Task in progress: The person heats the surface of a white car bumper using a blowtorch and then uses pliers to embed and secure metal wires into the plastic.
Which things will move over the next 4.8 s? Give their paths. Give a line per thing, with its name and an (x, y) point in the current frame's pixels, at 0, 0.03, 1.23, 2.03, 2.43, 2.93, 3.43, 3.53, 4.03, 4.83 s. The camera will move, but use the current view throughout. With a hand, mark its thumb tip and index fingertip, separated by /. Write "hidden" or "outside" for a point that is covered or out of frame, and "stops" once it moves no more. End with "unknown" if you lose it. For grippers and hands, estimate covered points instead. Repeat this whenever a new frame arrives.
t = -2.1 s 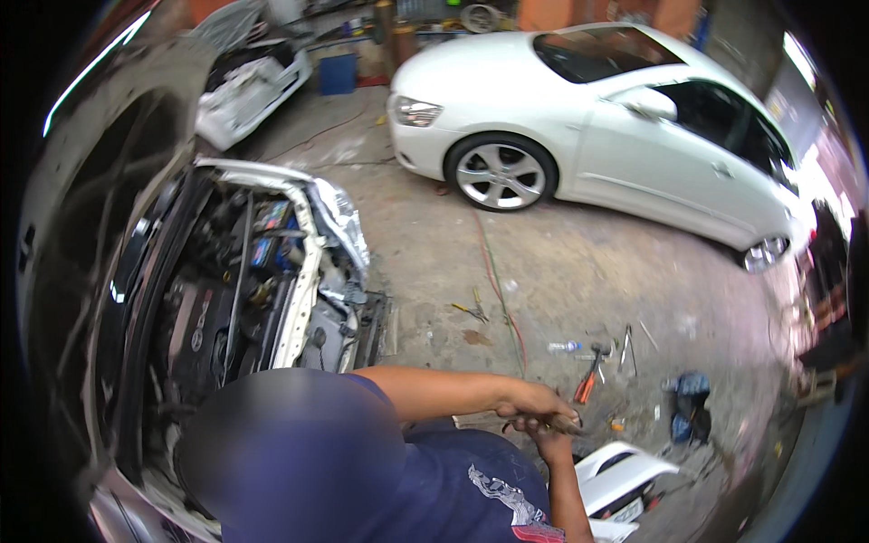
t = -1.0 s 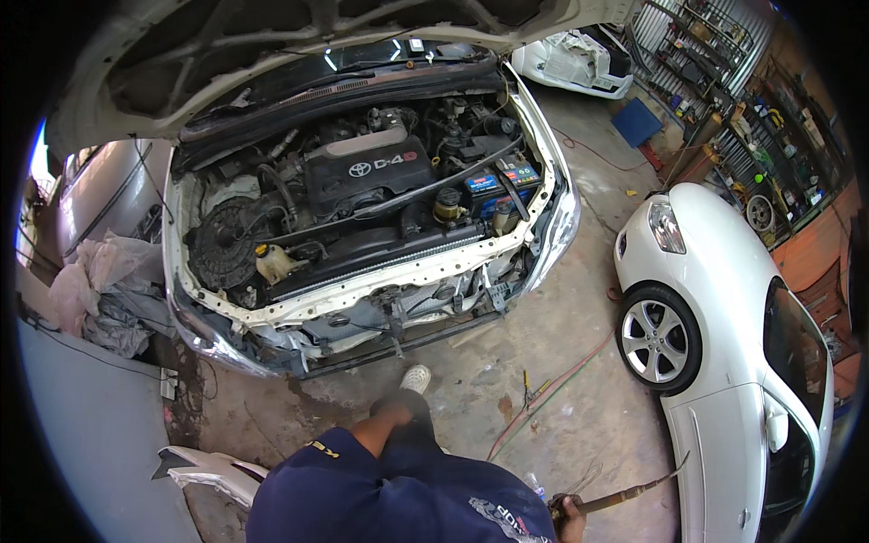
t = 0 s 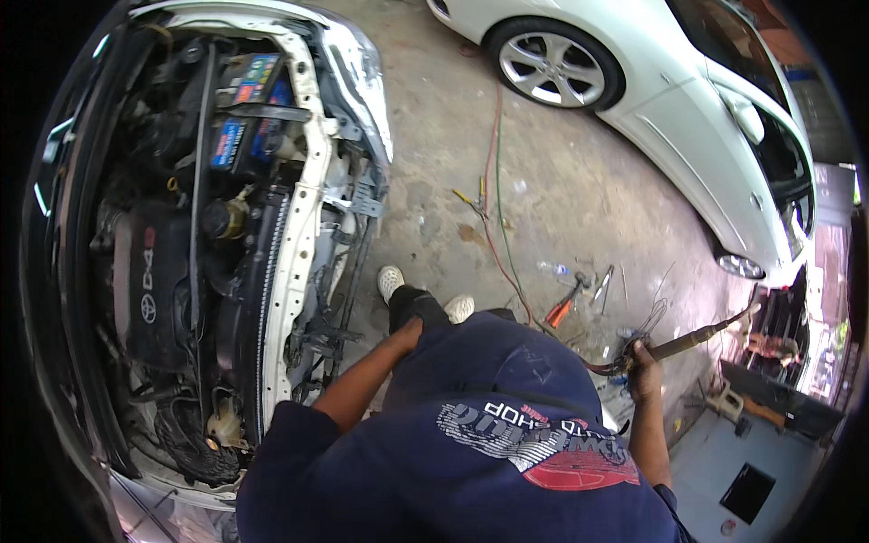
brass blowtorch with hoses: (687, 341) (686, 348) (635, 417) (639, 378) (647, 351) (676, 378) (692, 338) (696, 331) (700, 324) (683, 323)
left hand: (430, 320)/(426, 316) (434, 321)/(430, 317) (593, 209)/(584, 208) (688, 183)/(686, 186) (708, 203)/(704, 203) (729, 240)/(726, 237) (733, 275)/(730, 273) (736, 283)/(733, 280) (739, 311)/(736, 308) (726, 345)/(724, 343)
right hand: (638, 344)/(634, 342) (641, 350)/(636, 348) (623, 391)/(616, 393) (638, 340)/(629, 344) (649, 323)/(645, 323) (682, 349)/(679, 348) (700, 314)/(699, 311) (705, 308)/(704, 305) (709, 307)/(708, 303) (694, 312)/(693, 309)

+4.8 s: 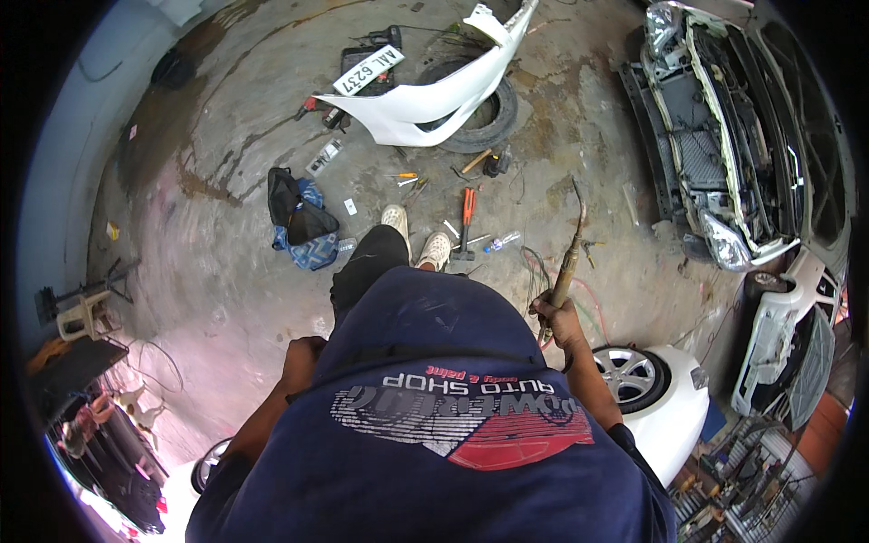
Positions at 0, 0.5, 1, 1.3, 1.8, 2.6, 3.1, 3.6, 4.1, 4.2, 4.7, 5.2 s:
brass blowtorch with hoses: (568, 269) (614, 291) (687, 208) (648, 121) (547, 112) (559, 121) (545, 98) (545, 96) (546, 95) (548, 96) (552, 96) (559, 94)
green lighter: hidden hidden hidden hidden (542, 109) (519, 97) (507, 91) (546, 44) (552, 39) (551, 40) (555, 46) (552, 59)
left hand: (332, 350)/(328, 350) (329, 290)/(328, 292) (344, 232)/(341, 243) (393, 208)/(384, 214) (546, 114)/(543, 117) (479, 162)/(474, 162) (516, 95)/(515, 91) (550, 44)/(551, 41) (559, 44)/(556, 40) (558, 42)/(553, 44) (557, 32)/(562, 45) (553, 47)/(557, 60)
right hand: (535, 302)/(538, 304) (569, 320)/(571, 322) (648, 226)/(652, 228) (620, 148)/(623, 152) (546, 139)/(544, 139) (549, 142)/(556, 140) (526, 127)/(530, 122) (526, 128)/(530, 123) (527, 128)/(530, 123) (528, 128)/(530, 123) (531, 127)/(533, 123) (536, 125)/(535, 119)

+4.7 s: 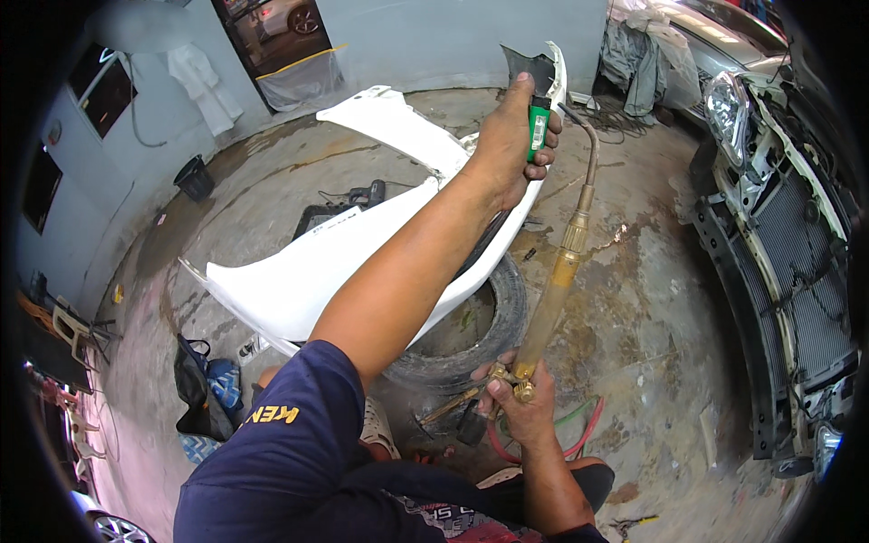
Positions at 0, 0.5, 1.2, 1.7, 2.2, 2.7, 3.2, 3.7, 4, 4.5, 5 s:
brass blowtorch with hoses: (558, 282) (575, 276) (609, 312) (596, 303) (582, 298) (570, 292) (529, 310) (502, 313) stops
green lighter: (538, 129) (543, 176) hidden hidden hidden hidden hidden hidden hidden hidden hidden
looped metal wire: hidden hidden hidden hidden hidden (444, 244) (407, 225) (395, 217) stops
left hand: (528, 83)/(556, 123) (537, 137)/(557, 174) (399, 446)/(394, 440) (436, 422)/(433, 422) (415, 386)/(429, 375) (409, 287)/(418, 245) (380, 265)/(382, 223) (364, 266)/(371, 224) stops
right hand: (489, 376)/(506, 360) (502, 373)/(513, 350) (574, 366)/(579, 343) (552, 369)/(563, 343) (517, 373)/(533, 348) (489, 387)/(506, 368) (459, 413)/(467, 413) (441, 422)/(462, 419) stops

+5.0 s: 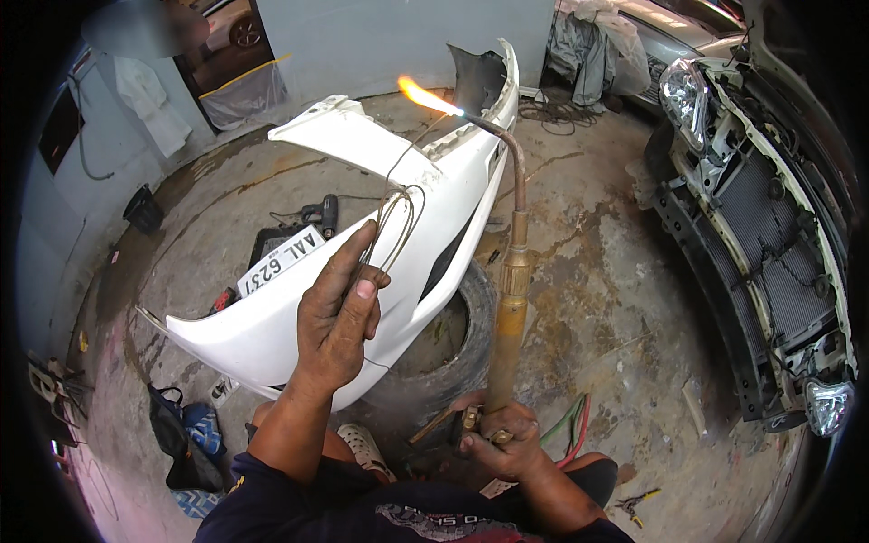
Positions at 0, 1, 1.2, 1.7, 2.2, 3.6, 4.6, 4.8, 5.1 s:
brass blowtorch with hoses: (511, 315) (577, 301) (575, 304) (563, 301) (565, 303) (575, 299) (574, 295) stops
looped metal wire: (398, 219) (344, 253) (364, 255) (384, 243) (385, 246) (393, 235) stops
left hand: (370, 281)/(362, 228) (315, 304)/(329, 263) (337, 292)/(353, 255) (358, 280)/(374, 246) (363, 280)/(378, 246) (365, 252)/(383, 229) (364, 249)/(379, 229) unknown
right hand: (462, 439)/(482, 431) (498, 422)/(518, 420) (501, 418)/(522, 416) (491, 423)/(516, 423) (493, 424)/(518, 420) (512, 409)/(531, 408) stops

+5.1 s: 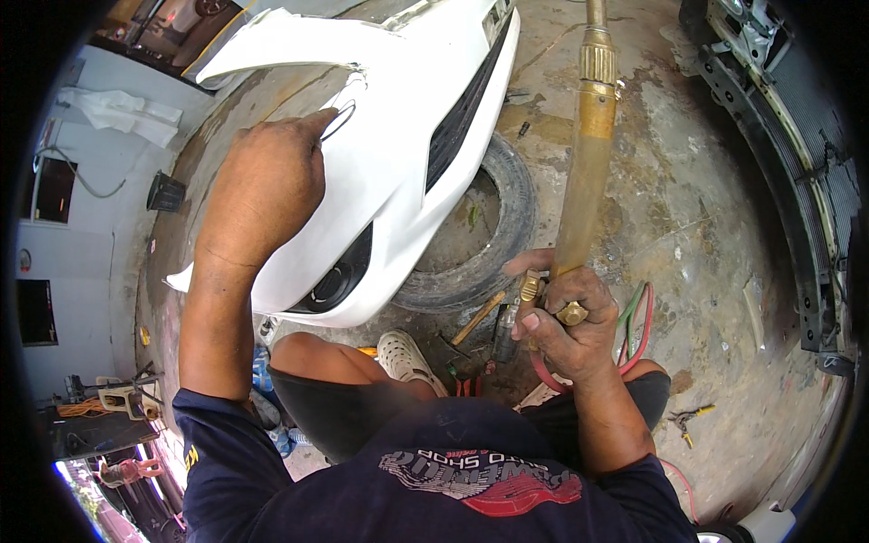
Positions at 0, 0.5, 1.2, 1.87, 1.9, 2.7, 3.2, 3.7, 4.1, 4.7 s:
brass blowtorch with hoses: (592, 149) (597, 150) (596, 150) (597, 150) (597, 150) (601, 151) (598, 148) (597, 150) (588, 152) (565, 150)
looped metal wire: (341, 114) (342, 114) (338, 115) (341, 113) (340, 113) (348, 113) (345, 113) (346, 116) (272, 45) outside
left hand: (309, 142)/(325, 117) (310, 142)/(325, 117) (305, 142)/(322, 118) (308, 140)/(324, 117) (308, 140)/(323, 117) (318, 140)/(330, 116) (315, 143)/(329, 117) (313, 145)/(329, 119) (248, 110)/(259, 58) (314, 71)/(322, 7)
right hand: (521, 313)/(549, 308) (522, 313)/(550, 310) (523, 314)/(550, 310) (524, 312)/(552, 310) (524, 312)/(552, 310) (529, 310)/(554, 310) (530, 304)/(555, 308) (530, 306)/(554, 310) (524, 319)/(547, 319) (514, 325)/(537, 328)

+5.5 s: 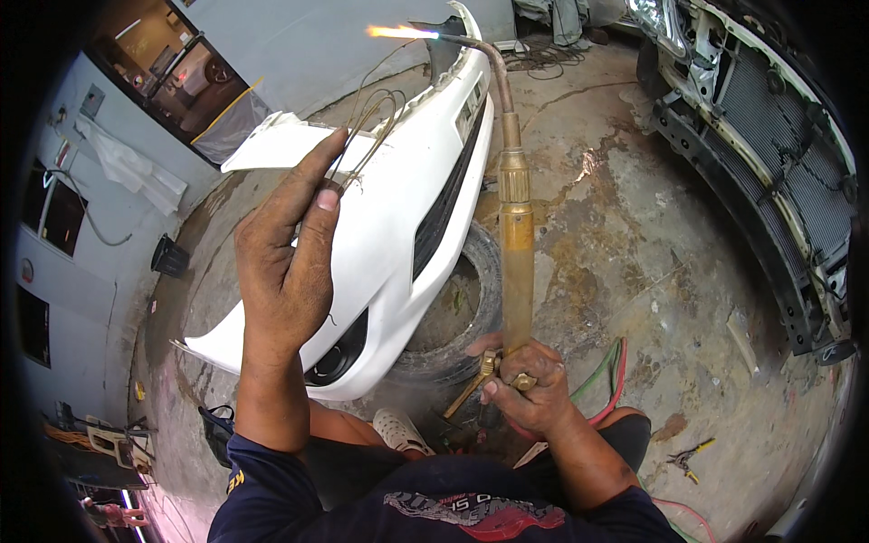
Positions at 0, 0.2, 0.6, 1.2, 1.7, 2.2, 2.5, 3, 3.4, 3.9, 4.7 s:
brass blowtorch with hoses: (516, 235) (516, 235) (515, 235) (540, 230) stops
looped metal wire: (372, 122) (370, 124) (376, 121) (330, 215) (344, 218) stops
left hand: (330, 196)/(336, 146) (330, 198)/(335, 147) (333, 196)/(338, 146) (302, 248)/(315, 217) (322, 243)/(335, 218) stops
right hand: (487, 378)/(506, 382) (487, 379)/(506, 381) (487, 379)/(504, 381) (497, 370)/(515, 367) stops

